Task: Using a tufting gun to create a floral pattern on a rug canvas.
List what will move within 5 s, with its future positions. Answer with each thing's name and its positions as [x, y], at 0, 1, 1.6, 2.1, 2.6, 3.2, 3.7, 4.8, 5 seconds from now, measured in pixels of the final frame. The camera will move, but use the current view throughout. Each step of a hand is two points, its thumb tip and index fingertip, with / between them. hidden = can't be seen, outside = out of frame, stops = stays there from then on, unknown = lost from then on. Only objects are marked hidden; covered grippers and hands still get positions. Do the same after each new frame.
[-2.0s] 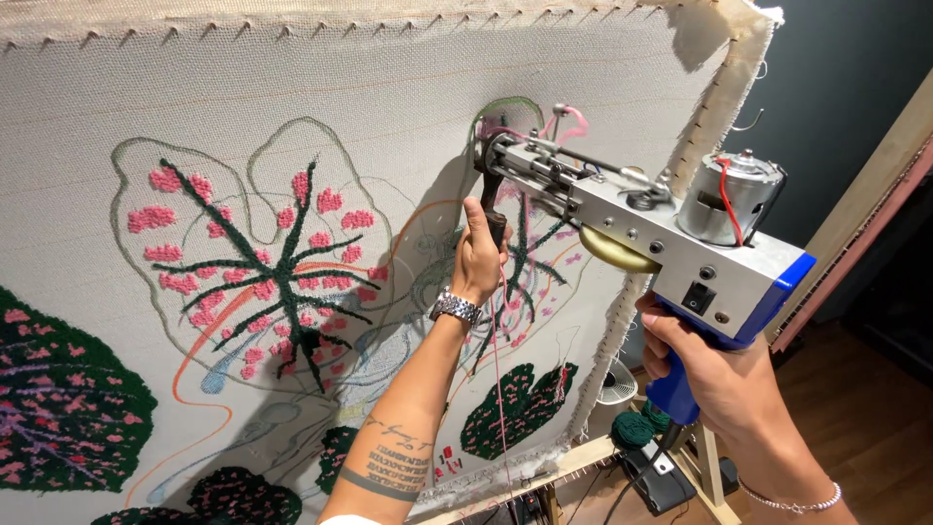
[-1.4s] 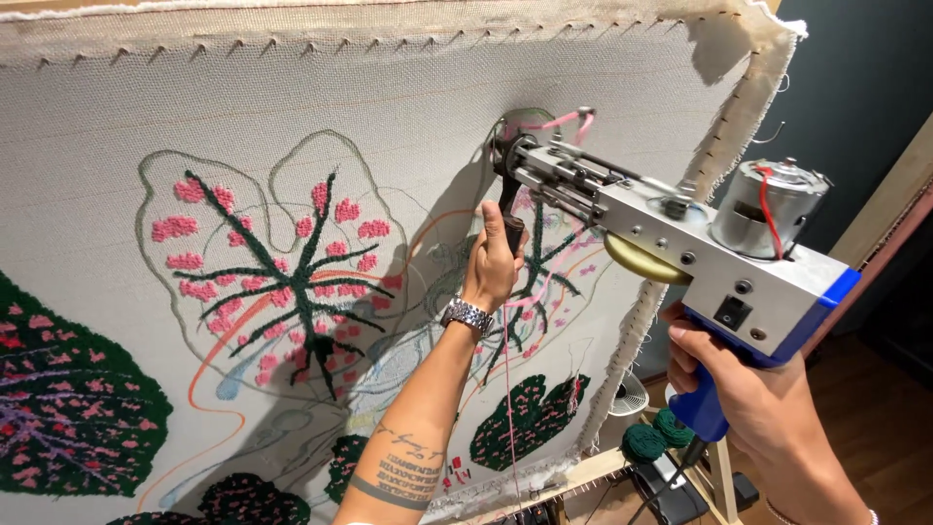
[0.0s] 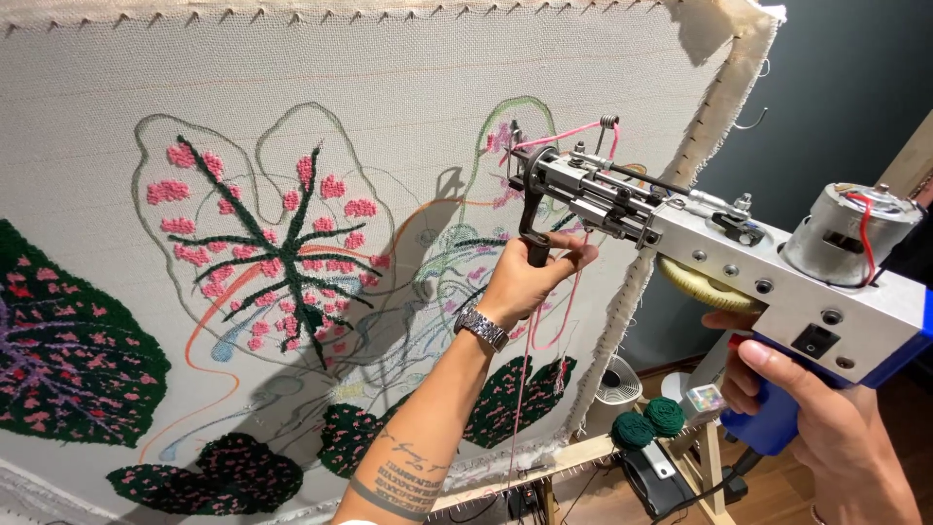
silver and blue tufting gun: [751, 273] [705, 248] [680, 245] [688, 244] [706, 247] [748, 263] [750, 260] [740, 261] [728, 254]
left hand: [582, 258]/[583, 251] [561, 234]/[556, 245] [549, 208]/[543, 242] [516, 197]/[540, 223] [562, 242]/[550, 215] [572, 250]/[585, 238] [480, 153]/[494, 156] [478, 194]/[474, 194] [499, 227]/[495, 218]
right hand: [747, 347]/[720, 325] [692, 315]/[676, 305] [667, 309]/[670, 301] [673, 306]/[677, 299] [692, 315]/[691, 300] [744, 339]/[714, 312] [747, 336]/[721, 310] [741, 338]/[721, 310] [735, 331]/[713, 306]

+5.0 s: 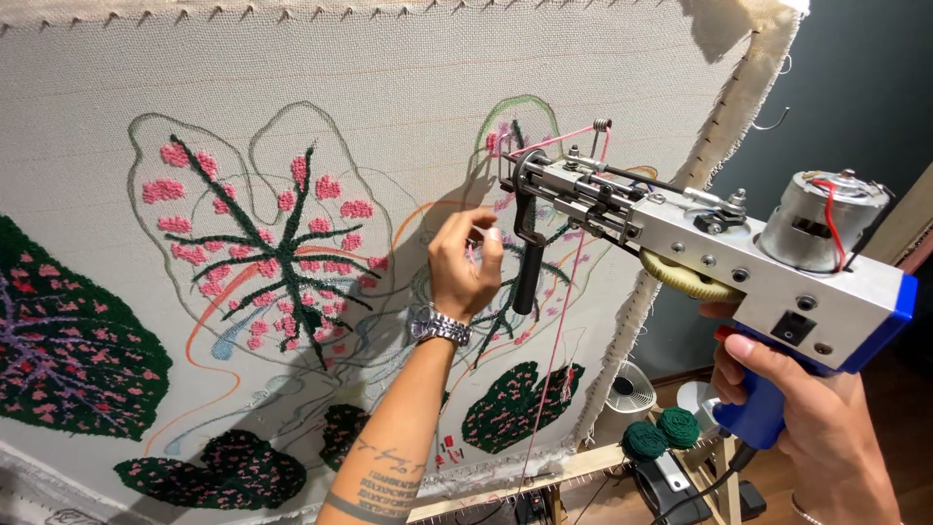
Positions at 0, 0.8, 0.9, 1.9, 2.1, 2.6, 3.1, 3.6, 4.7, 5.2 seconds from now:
silver and blue tufting gun: [732, 260] [729, 244] [726, 241] [677, 235] [682, 233] [704, 227] [728, 244] [759, 278] [750, 261] [714, 237]
left hand: [495, 228]/[492, 219] [575, 265]/[574, 270] [574, 265]/[572, 269] [556, 241]/[558, 221] [566, 235]/[561, 214] [568, 232]/[571, 208] [571, 242]/[578, 216] [587, 282]/[592, 262] [581, 265]/[579, 266] [570, 258]/[562, 263]
right hand: [736, 341]/[716, 314] [732, 324]/[707, 298] [730, 323]/[706, 298] [668, 305]/[665, 295] [671, 300]/[672, 294] [690, 297]/[697, 288] [718, 319]/[699, 304] [759, 371]/[724, 342] [749, 350]/[717, 324] [713, 320]/[688, 300]

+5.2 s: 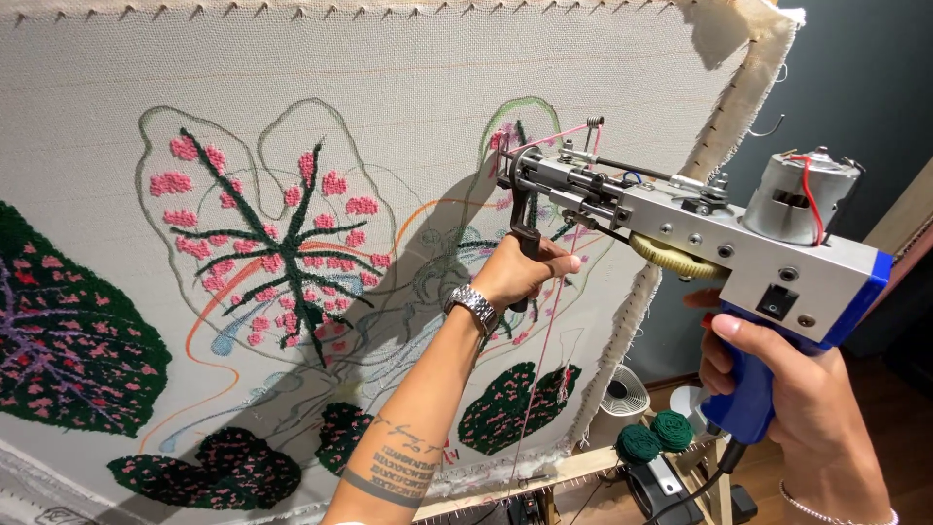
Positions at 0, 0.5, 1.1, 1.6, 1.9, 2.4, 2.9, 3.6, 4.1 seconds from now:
silver and blue tufting gun: [720, 242] [716, 243] [679, 249] [689, 246] [701, 243] [708, 245] [761, 264] [771, 268] [782, 275]
left hand: [579, 261]/[571, 267] [583, 261]/[572, 264] [571, 240]/[563, 242] [565, 237]/[567, 228] [575, 232]/[575, 224] [581, 236]/[577, 224] [601, 256]/[607, 251] [599, 260]/[606, 252] [600, 266]/[608, 258]
right hand: [721, 321]/[696, 303] [710, 319]/[690, 303] [667, 319]/[655, 306] [674, 317]/[672, 314] [687, 316]/[685, 313] [696, 318]/[696, 304] [753, 346]/[730, 327] [765, 351]/[739, 340] [777, 361]/[751, 339]

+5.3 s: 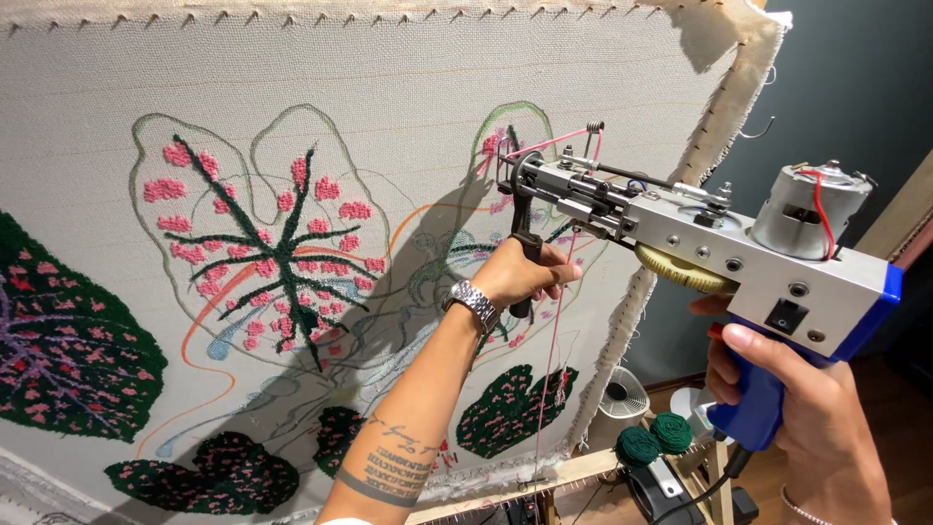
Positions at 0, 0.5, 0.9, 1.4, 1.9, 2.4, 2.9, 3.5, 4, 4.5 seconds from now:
silver and blue tufting gun: [727, 255] [706, 240] [675, 245] [684, 242] [697, 237] [700, 241] [748, 264] [760, 272] [756, 269] [777, 264]
left hand: [578, 273]/[570, 277] [578, 258]/[569, 253] [565, 242]/[561, 237] [566, 232]/[565, 220] [571, 229]/[571, 213] [570, 231]/[575, 216] [591, 246]/[594, 248] [589, 263]/[597, 242] [583, 267]/[594, 248] [459, 163]/[481, 172]
right hand: [735, 331]/[704, 310] [709, 317]/[685, 299] [664, 313]/[656, 306] [674, 310]/[671, 305] [685, 303]/[685, 294] [689, 309]/[675, 291] [745, 345]/[714, 318] [762, 357]/[721, 335] [760, 351]/[729, 324] [782, 351]/[745, 325]

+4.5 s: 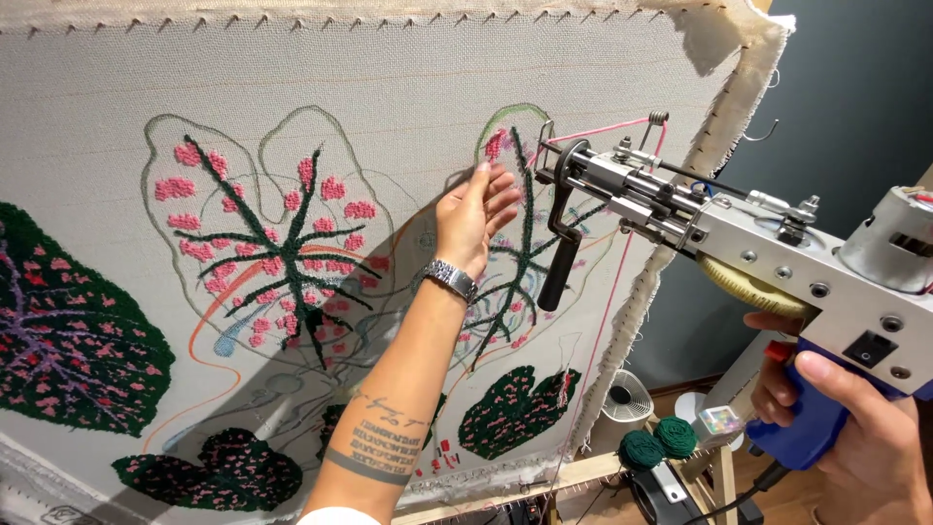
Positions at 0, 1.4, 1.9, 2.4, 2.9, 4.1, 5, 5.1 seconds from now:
silver and blue tufting gun: [802, 274] [738, 254] [731, 249] [752, 271] [742, 263] [704, 246] [750, 271] [771, 280]
left hand: [480, 164]/[501, 174] [577, 247]/[585, 240] [592, 263]/[590, 250] [600, 273]/[597, 258] [597, 270]/[588, 260] [573, 238]/[571, 236] [581, 264]/[595, 243] [582, 264]/[589, 247]
right hand: [806, 362]/[766, 335] [749, 334]/[713, 306] [742, 326]/[713, 300] [760, 349]/[729, 322] [752, 337]/[715, 312] [694, 315]/[695, 300] [750, 351]/[724, 316] [774, 367]/[743, 328]

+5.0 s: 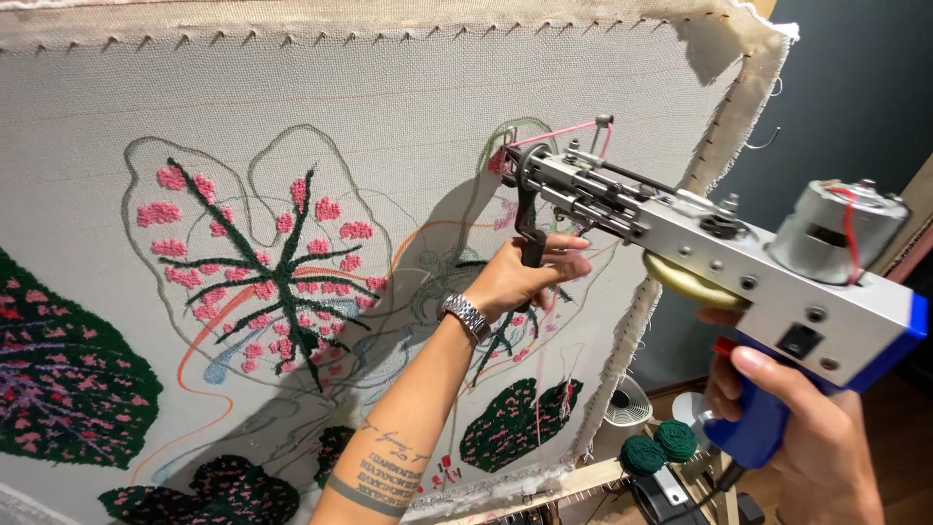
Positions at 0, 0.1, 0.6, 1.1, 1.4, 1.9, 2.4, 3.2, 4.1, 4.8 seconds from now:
silver and blue tufting gun: [739, 271] [761, 280] [786, 299] [828, 299] [825, 304] [815, 311] [751, 297] [752, 291] [771, 280] [762, 257]
left hand: [570, 268]/[583, 246] [571, 267]/[578, 250] [497, 168]/[490, 154] [482, 141]/[476, 139] [503, 153]/[490, 138] [479, 116]/[474, 124] [561, 282]/[575, 263] [579, 285]/[591, 278] [587, 284]/[602, 282] [599, 267]/[597, 278]
right hand: [742, 353]/[715, 317] [766, 368]/[734, 329] [792, 388]/[765, 344] [831, 396]/[798, 337] [828, 398]/[792, 347] [823, 400]/[797, 350] [768, 382]/[734, 337] [771, 372]/[723, 329] [788, 365]/[736, 330] [782, 347]/[725, 323]

